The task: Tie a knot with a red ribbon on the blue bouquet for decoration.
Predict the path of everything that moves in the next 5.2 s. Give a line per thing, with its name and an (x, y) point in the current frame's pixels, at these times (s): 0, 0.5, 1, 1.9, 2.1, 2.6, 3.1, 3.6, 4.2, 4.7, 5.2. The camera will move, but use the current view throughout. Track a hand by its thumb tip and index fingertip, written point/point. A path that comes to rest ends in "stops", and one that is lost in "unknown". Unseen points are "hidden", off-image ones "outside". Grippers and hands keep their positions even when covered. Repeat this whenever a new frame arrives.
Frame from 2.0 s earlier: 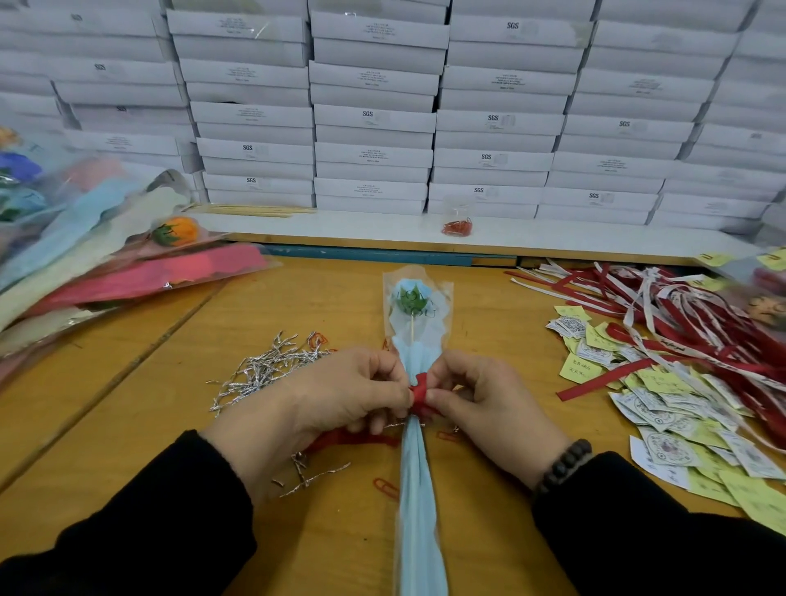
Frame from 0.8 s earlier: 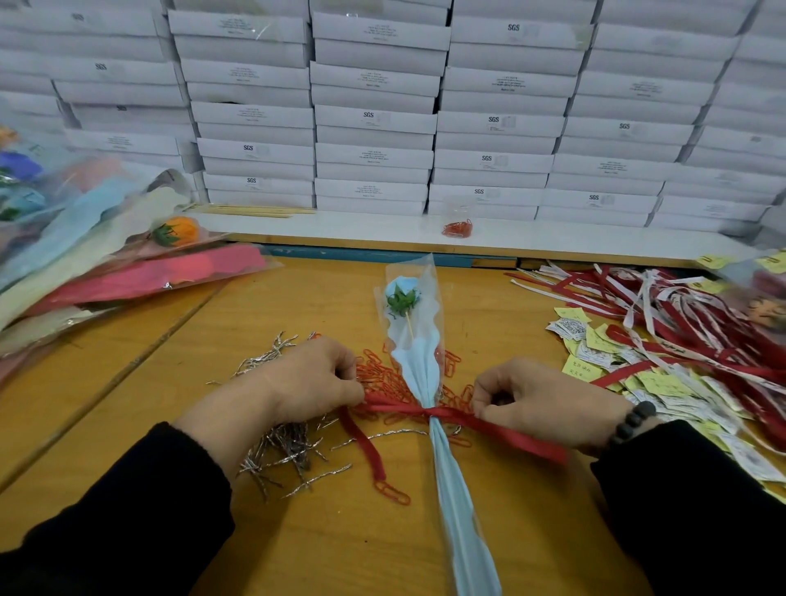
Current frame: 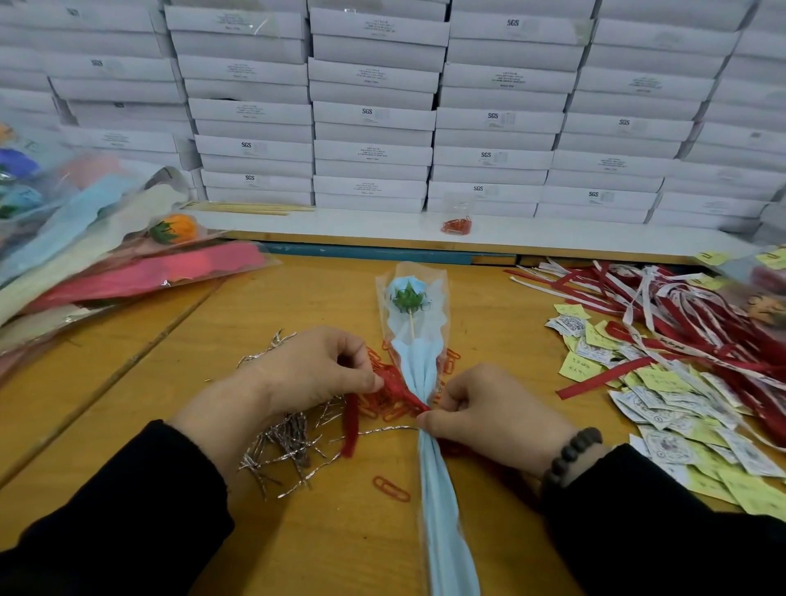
light blue wrapped rose bouquet: (426, 399) (386, 398) (391, 390) (363, 433) (349, 436) (363, 423) (355, 429) (334, 439) (343, 458) (350, 463) (347, 482)
red ribbon: (403, 393) (379, 410) (382, 429) (263, 515) (224, 520) (246, 504) (232, 517) (228, 540) (238, 558) (243, 560) (228, 585)
left hand: (387, 379)/(368, 384) (406, 372)/(382, 358) (412, 385)/(394, 348) (395, 425)/(407, 418) (395, 351)/(385, 370) (402, 376)/(398, 345) (360, 447)/(379, 384) (395, 316)/(388, 337) (410, 347)/(408, 327) (413, 333)/(397, 350) (406, 370)/(409, 355)
right hand: (412, 411)/(444, 422) (370, 409)/(391, 431) (445, 333)/(440, 357) (425, 357)/(435, 361) (404, 373)/(421, 373) (419, 351)/(440, 351) (420, 332)/(431, 354) (401, 349)/(411, 363) (443, 289)/(434, 316) (418, 339)/(429, 346) (409, 338)/(423, 349)

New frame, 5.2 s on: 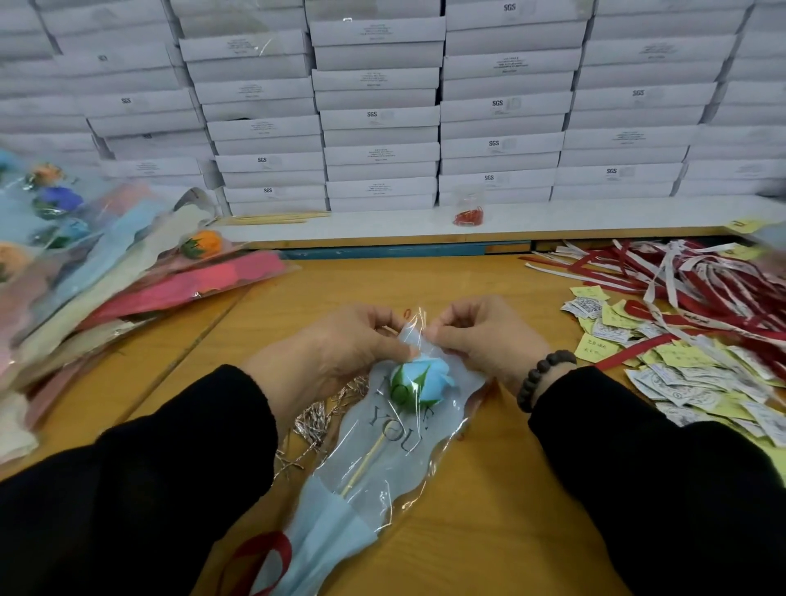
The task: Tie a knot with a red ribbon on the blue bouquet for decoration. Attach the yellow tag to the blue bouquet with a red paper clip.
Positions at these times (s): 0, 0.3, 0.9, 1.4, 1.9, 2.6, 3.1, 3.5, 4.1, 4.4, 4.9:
red ribbon: (260, 559) (259, 562) (252, 573) hidden hidden hidden hidden hidden hidden hidden hidden
yellow paper tag: (596, 349) (596, 349) (596, 349) (592, 354) (589, 360) (420, 302) (404, 330) (406, 326) (404, 332) stops
left hand: (416, 359)/(417, 345) (414, 318)/(412, 334) (412, 341)/(402, 343) (412, 333)/(401, 343) (411, 340)/(399, 344) (416, 338)/(409, 341) (418, 347)/(415, 338) (416, 341)/(417, 337) (413, 332)/(406, 338) (408, 334)/(403, 337) (410, 338)/(403, 342)
right hand: (417, 329)/(431, 338) (417, 317)/(427, 337) (404, 330)/(412, 342) (514, 306)/(512, 305) (583, 345)/(593, 340) (431, 295)/(434, 290) (403, 321)/(409, 322) (407, 320)/(412, 320) (412, 321)/(414, 314) (464, 312)/(459, 313) (466, 378)/(466, 372)

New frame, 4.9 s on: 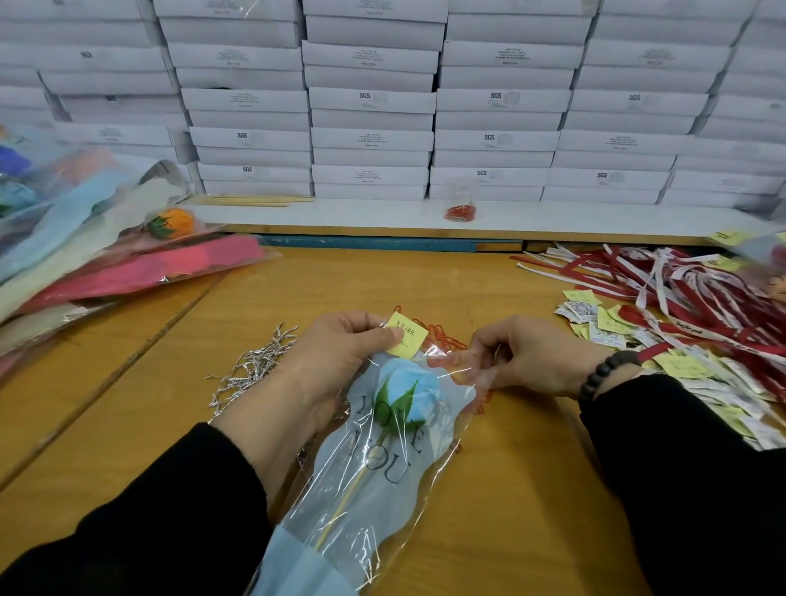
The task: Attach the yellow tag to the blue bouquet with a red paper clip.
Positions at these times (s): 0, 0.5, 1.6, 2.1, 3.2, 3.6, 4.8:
red paper clip: hidden (458, 311) (422, 310) (421, 307) (419, 314) (417, 317) (402, 325)
left hand: (405, 339)/(398, 343) (406, 339)/(406, 341) (411, 339)/(409, 340) (411, 338)/(409, 335) (412, 323)/(408, 333) (411, 325)/(410, 335) (406, 318)/(399, 330)
right hand: (461, 383)/(462, 376) (455, 318)/(444, 310) (421, 293)/(427, 299) (425, 289)/(426, 297) (416, 298)/(420, 304) (414, 301)/(418, 307) (401, 298)/(402, 319)

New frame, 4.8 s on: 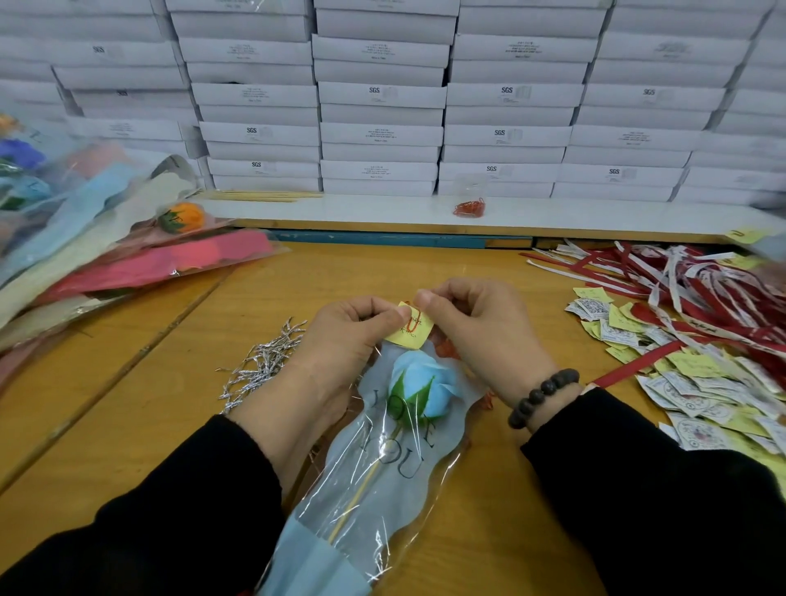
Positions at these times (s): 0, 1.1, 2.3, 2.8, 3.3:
light blue wrapped rose bouquet: (366, 474) (367, 407) (400, 348) (420, 292) hidden
red ribbon: hidden (284, 492) (387, 351) (430, 307) hidden
yellow paper tag: (411, 327) (418, 255) (250, 193) (250, 197) hidden
red paper clip: (413, 320) (423, 255) (251, 191) (251, 196) hidden
left hand: (416, 312)/(410, 325) (410, 356)/(422, 356) (388, 302)/(376, 282) (379, 281)/(382, 283) unknown
right hand: (411, 292)/(412, 314) (494, 252)/(491, 267) (396, 338)/(415, 343) (446, 306)/(445, 312) unknown

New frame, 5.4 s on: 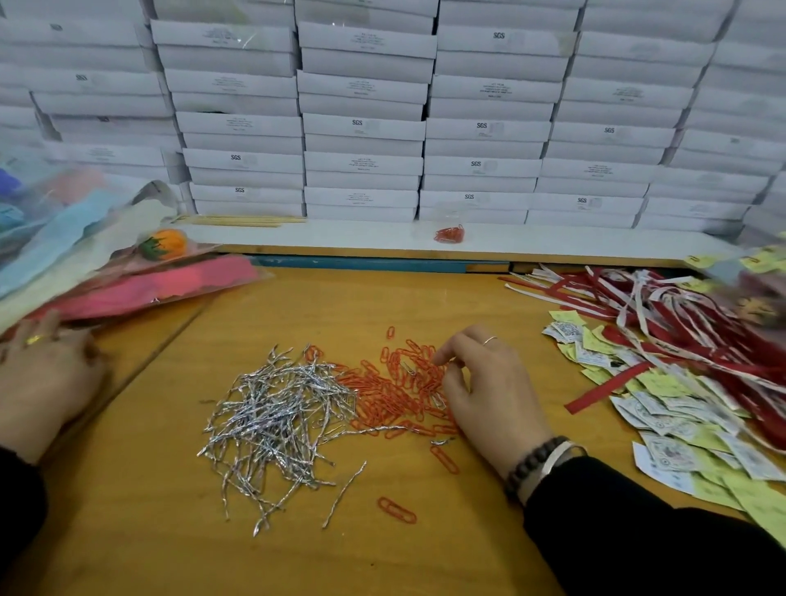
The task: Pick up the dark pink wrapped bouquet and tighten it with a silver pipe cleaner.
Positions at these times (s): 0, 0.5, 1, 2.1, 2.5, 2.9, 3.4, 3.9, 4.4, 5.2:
dark pink wrapped rose bouquet: (138, 290) (157, 285) (169, 281) (416, 356) (421, 379) (422, 390) stops
right hand: (448, 359)/(433, 363) (441, 362)/(428, 369) (441, 363)/(426, 369) (420, 327)/(409, 339) (422, 353)/(412, 369) (423, 373)/(427, 369) (416, 374)/(412, 373) (417, 379)/(408, 363) (416, 386)/(408, 366) (413, 386)/(408, 367)

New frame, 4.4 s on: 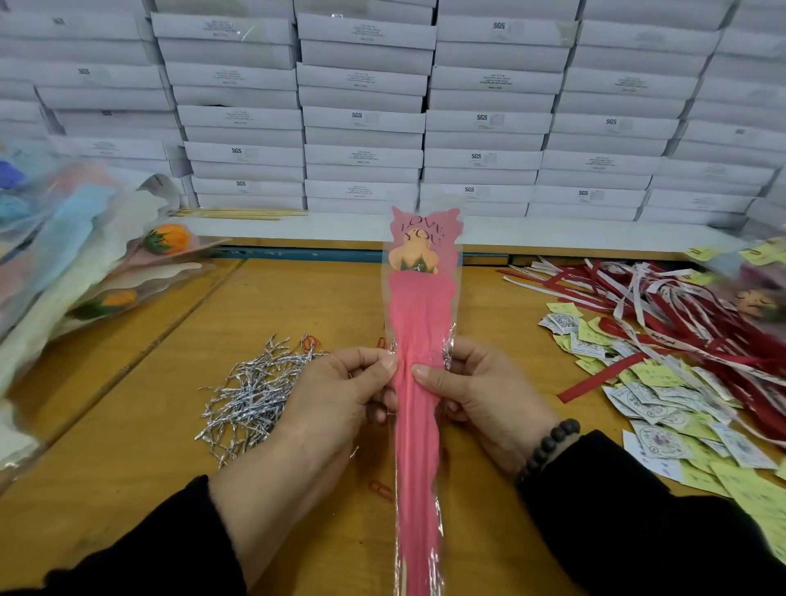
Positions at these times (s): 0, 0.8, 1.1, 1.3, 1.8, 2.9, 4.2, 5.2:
left hand: (397, 360)/(407, 366) (406, 369)/(402, 371) (405, 366)/(410, 371) (411, 374)/(411, 372) (409, 375)/(406, 371) (414, 377)/(409, 368) (419, 384)/(413, 373) (424, 388)/(417, 378)
right hand: (408, 374)/(401, 354) (405, 374)/(400, 355) (405, 372)/(402, 354) (405, 372)/(402, 356) (402, 368)/(401, 364) (410, 391)/(409, 380) (411, 387)/(412, 378) (414, 378)/(403, 380)

